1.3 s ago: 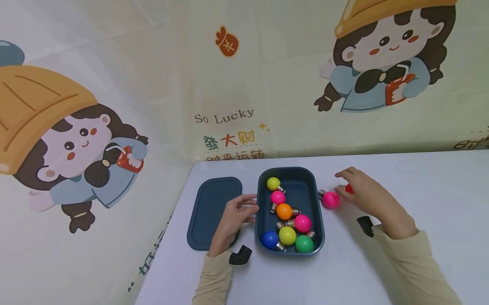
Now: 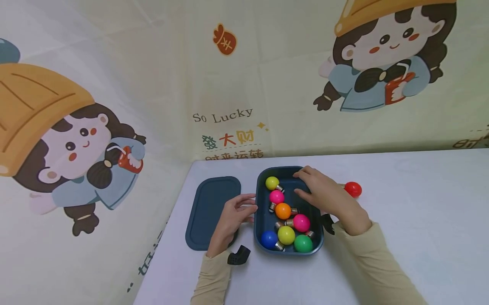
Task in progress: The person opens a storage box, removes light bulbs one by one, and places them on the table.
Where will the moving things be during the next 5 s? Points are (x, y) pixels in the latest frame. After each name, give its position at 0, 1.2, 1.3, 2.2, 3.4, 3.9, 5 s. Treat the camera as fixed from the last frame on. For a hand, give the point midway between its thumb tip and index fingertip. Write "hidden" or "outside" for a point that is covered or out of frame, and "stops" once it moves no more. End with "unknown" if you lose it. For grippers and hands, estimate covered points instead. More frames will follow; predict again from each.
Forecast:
yellow light bulb: (273, 183) (273, 183) (273, 183) (272, 185) (273, 186) (276, 186) (290, 185)
right hand: (296, 187) (280, 185) (278, 185) (273, 186) (273, 186) (276, 187) (291, 188)

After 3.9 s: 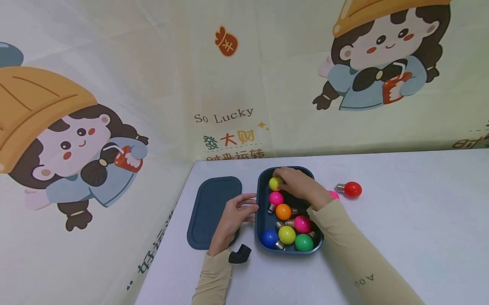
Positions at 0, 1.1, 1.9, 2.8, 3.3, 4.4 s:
yellow light bulb: (275, 184) (290, 182) (310, 180) (338, 185) (344, 194) (347, 204)
right hand: (275, 184) (291, 185) (314, 184) (343, 192) (347, 200) (351, 210)

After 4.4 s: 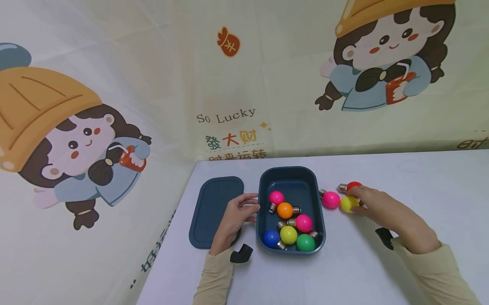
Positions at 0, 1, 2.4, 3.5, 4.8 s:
orange light bulb: (286, 210) (286, 210) (286, 210) (286, 203) (284, 200)
right hand: (353, 210) (343, 203) (296, 201) (284, 202) (280, 205)

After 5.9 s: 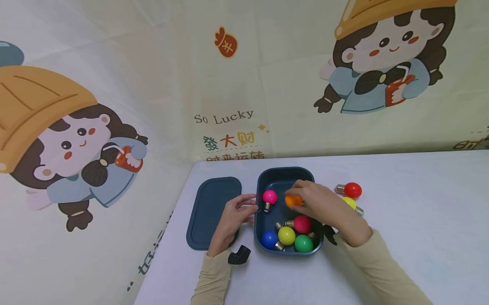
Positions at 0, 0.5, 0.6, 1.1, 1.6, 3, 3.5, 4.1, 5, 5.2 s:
orange light bulb: (293, 200) (302, 198) (305, 198) (318, 197) (331, 196) (363, 203) (364, 208) (358, 207) stops
right hand: (290, 207) (302, 204) (304, 203) (317, 204) (332, 201) (363, 209) (365, 214) (360, 213) (359, 210) (355, 207)

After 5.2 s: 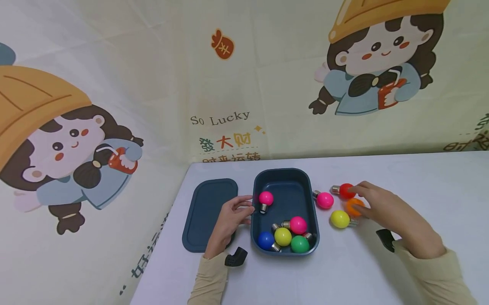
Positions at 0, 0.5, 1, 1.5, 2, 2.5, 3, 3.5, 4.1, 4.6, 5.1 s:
right hand: (352, 206) (336, 201) (322, 200) (309, 197) (294, 194) (281, 195) (272, 198) (266, 200) stops

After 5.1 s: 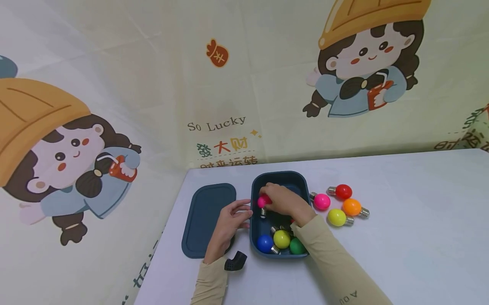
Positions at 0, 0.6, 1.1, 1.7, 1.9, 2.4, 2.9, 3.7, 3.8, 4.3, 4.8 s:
pink light bulb: (264, 202) (267, 197) (275, 194) (290, 189) (298, 189) (313, 185) (326, 184) (329, 184) (329, 184) (327, 188) (326, 193)
right hand: (261, 204) (265, 201) (273, 198) (291, 195) (299, 194) (315, 192) (326, 191) (329, 191) (329, 192) (326, 194) (325, 198)

